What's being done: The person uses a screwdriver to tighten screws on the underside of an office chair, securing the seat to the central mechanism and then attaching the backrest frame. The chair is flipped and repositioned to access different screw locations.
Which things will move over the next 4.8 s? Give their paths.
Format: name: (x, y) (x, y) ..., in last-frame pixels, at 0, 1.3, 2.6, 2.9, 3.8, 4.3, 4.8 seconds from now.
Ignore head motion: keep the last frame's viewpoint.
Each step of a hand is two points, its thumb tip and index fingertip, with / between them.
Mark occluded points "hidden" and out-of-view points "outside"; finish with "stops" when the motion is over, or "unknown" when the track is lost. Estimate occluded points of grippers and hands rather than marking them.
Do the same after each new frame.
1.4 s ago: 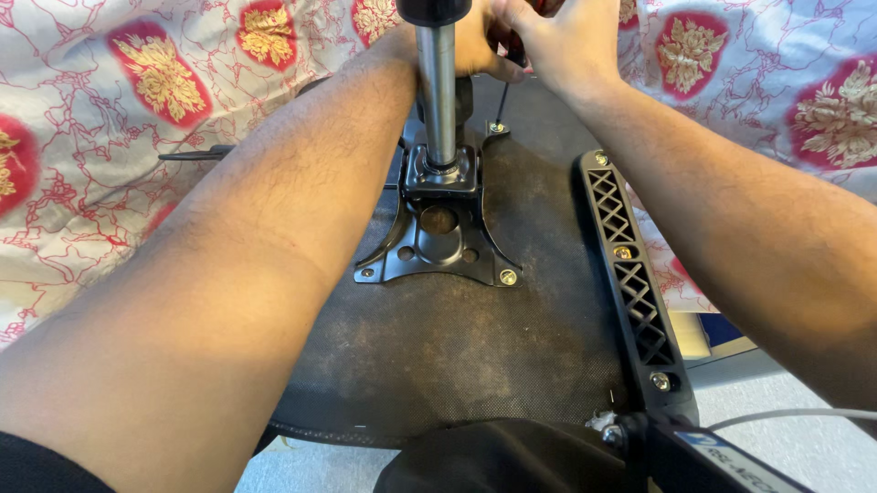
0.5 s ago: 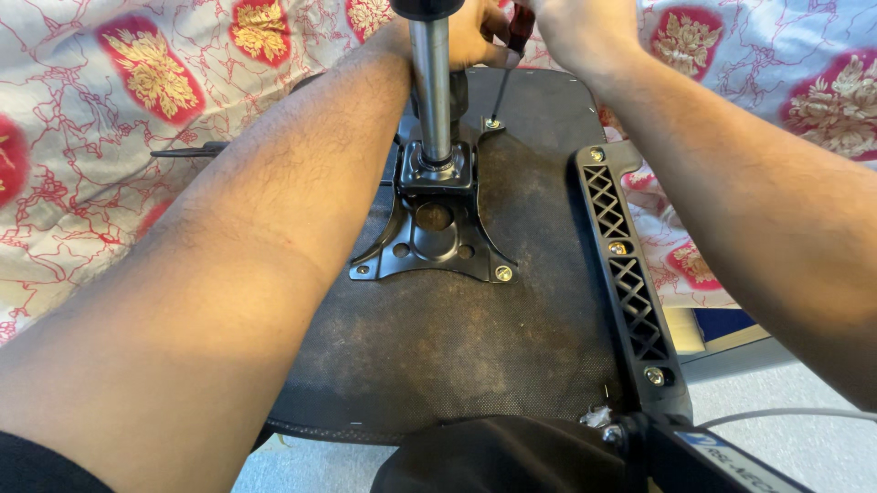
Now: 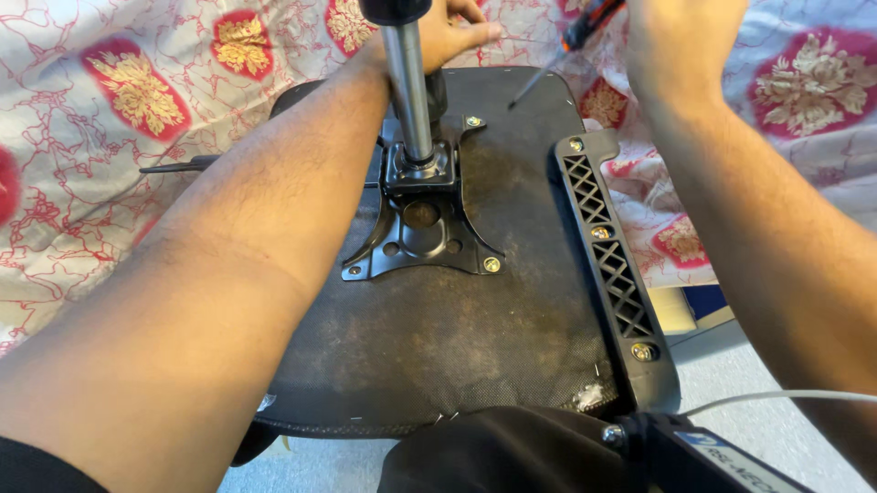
red and black screwdriver: (575, 36) (583, 162) (483, 255) (452, 286) (342, 279) (315, 271) (322, 270)
brass screw: hidden (345, 276) (363, 289) (381, 279) (359, 298) stops
left hand: (495, 37)/(483, 27) (331, 272)/(335, 262) (346, 291)/(360, 280) (366, 276)/(375, 271) (353, 299)/(355, 289) (353, 301)/(354, 285) (358, 313)/(357, 292)
right hand: outside (633, 111)/(651, 103) (497, 183)/(529, 180) (454, 217)/(495, 182) (324, 227)/(342, 186) (289, 225)/(303, 181) (303, 226)/(319, 184)

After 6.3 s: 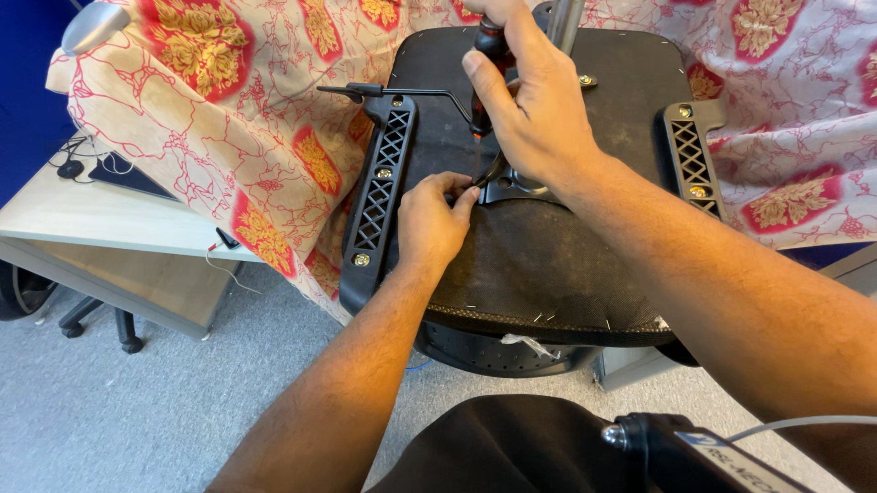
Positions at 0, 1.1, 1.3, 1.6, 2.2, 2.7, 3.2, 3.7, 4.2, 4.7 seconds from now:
left hand: (475, 190)/(467, 184) (475, 192)/(469, 184) (475, 191)/(468, 185) (477, 191)/(468, 186) (501, 213)/(460, 156) (484, 198)/(475, 181) (477, 192)/(472, 184) (476, 195)/(465, 189) stops
right hand: (475, 67)/(479, 6) (471, 75)/(477, 18) (467, 82)/(464, 24) (460, 89)/(469, 34) (465, 98)/(468, 36) (473, 97)/(482, 25) (489, 82)/(480, 13) (473, 77)/(472, 29) (461, 81)/(454, 34) (476, 67)/(469, 26)

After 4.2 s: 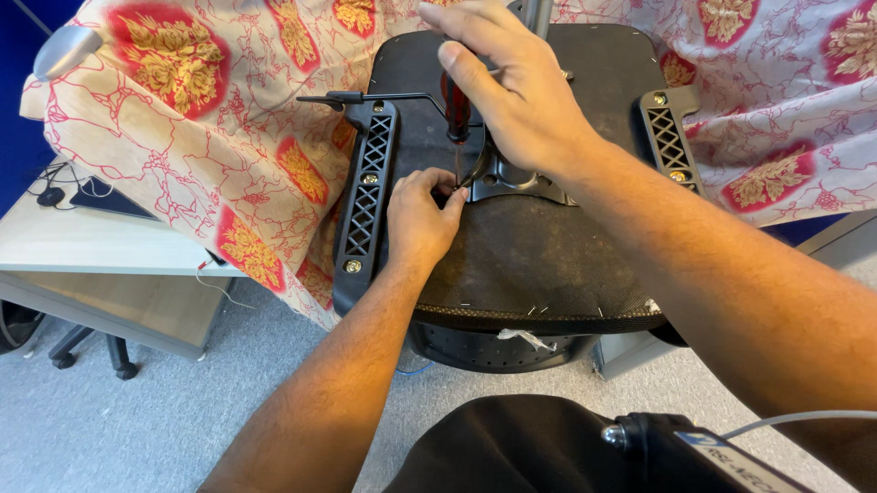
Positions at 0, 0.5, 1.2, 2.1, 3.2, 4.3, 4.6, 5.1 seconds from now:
left hand: (463, 193)/(452, 189) (458, 192)/(451, 185) (460, 191)/(448, 188) (479, 203)/(448, 152) (465, 186)/(455, 171) (493, 224)/(435, 109) (466, 187)/(453, 167) (462, 184)/(451, 177)
right hand: (437, 80)/(428, 34) (451, 65)/(442, 25) (442, 65)/(436, 29) (460, 68)/(436, 20) (457, 72)/(452, 23) (461, 59)/(450, 20) (451, 67)/(456, 13) (439, 70)/(419, 30)

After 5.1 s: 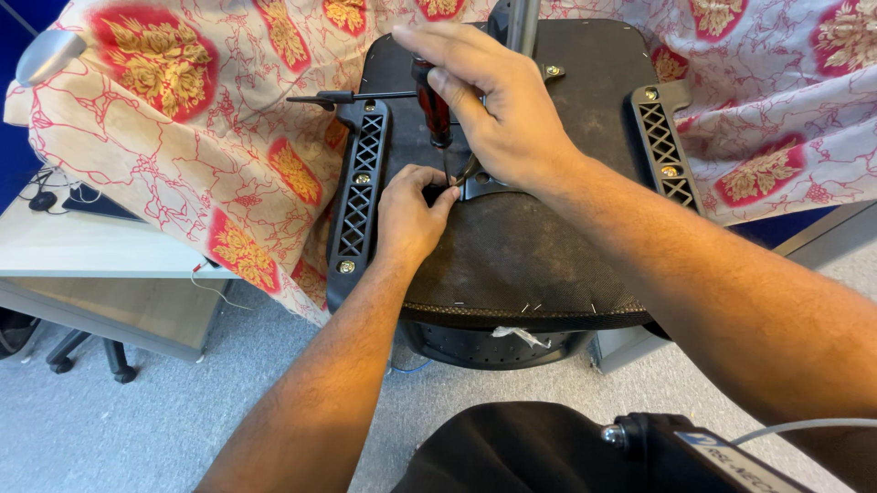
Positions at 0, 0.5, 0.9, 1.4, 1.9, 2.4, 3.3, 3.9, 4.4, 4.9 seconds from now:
red and black screwdriver: (437, 116) (449, 120) (453, 115) (444, 121) (459, 112) (455, 117) (452, 121) (450, 120) (449, 116) (435, 118)
left hand: (456, 192)/(446, 185) (455, 191)/(446, 181) (454, 194)/(447, 181) (452, 187)/(450, 171) (467, 110)/(454, 84) (472, 131)/(449, 103) (458, 126)/(444, 102) (463, 133)/(448, 101) (456, 131)/(449, 105) (463, 115)/(448, 92)
right hand: (431, 82)/(410, 44) (433, 79)/(416, 49) (440, 76)/(417, 28) (432, 84)/(405, 36) (450, 68)/(422, 19) (445, 62)/(417, 37) (427, 78)/(407, 50) (424, 78)/(413, 45) (427, 65)/(402, 35) (415, 84)/(419, 40)

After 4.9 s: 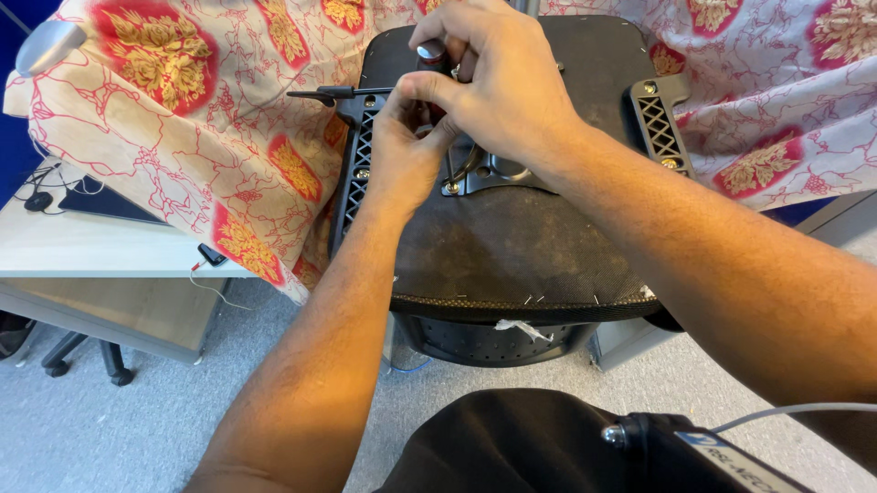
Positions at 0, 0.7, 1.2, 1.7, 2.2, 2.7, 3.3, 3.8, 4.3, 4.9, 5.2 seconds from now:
red and black screwdriver: (438, 115) (448, 112) (449, 113) (453, 113) (441, 109) (448, 107) (430, 113) (435, 96) (440, 111) (448, 79) (447, 81)
left hand: (466, 112)/(451, 89) (467, 122)/(456, 94) (463, 125)/(457, 95) (468, 133)/(463, 103) (461, 122)/(458, 98) (469, 113)/(475, 93) (461, 92)/(456, 118) (462, 70)/(457, 92) (469, 74)/(468, 99) (469, 59)/(468, 75) (474, 69)/(473, 91)
right hand: (419, 80)/(425, 36) (433, 79)/(430, 44) (437, 87)/(421, 51) (441, 88)/(415, 54) (445, 84)/(418, 58) (448, 86)/(429, 35) (422, 79)/(408, 29) (421, 93)/(410, 39) (438, 71)/(422, 41) (434, 66)/(429, 32) (432, 71)/(427, 33)

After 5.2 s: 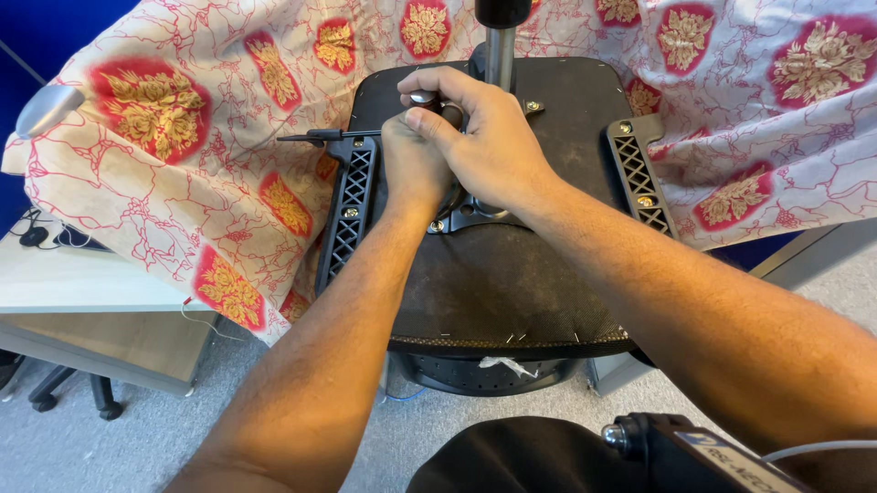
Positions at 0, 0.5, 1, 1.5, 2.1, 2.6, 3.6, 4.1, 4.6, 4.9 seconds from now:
red and black screwdriver: (428, 126) (432, 139) (439, 131) (425, 125) (435, 141) (435, 140) (533, 333) (545, 460) outside outside
brass screw: (433, 227) (449, 224) hidden hidden (448, 226) (449, 225) (456, 201) stops
left hand: (454, 113)/(454, 132) (455, 117)/(456, 133) (463, 113)/(458, 101) (443, 99)/(441, 111) (457, 112)/(455, 119) (457, 110)/(455, 116) (555, 365)/(581, 265) (553, 454)/(561, 387) (511, 278)/(499, 290) (461, 253)/(424, 278)
right hand: (410, 120)/(405, 87) (411, 118)/(410, 86) (422, 101)/(419, 77) (407, 120)/(405, 83) (409, 104)/(413, 89) (410, 104)/(412, 85) (555, 309)/(553, 317) (561, 444)/(558, 455) outside outside

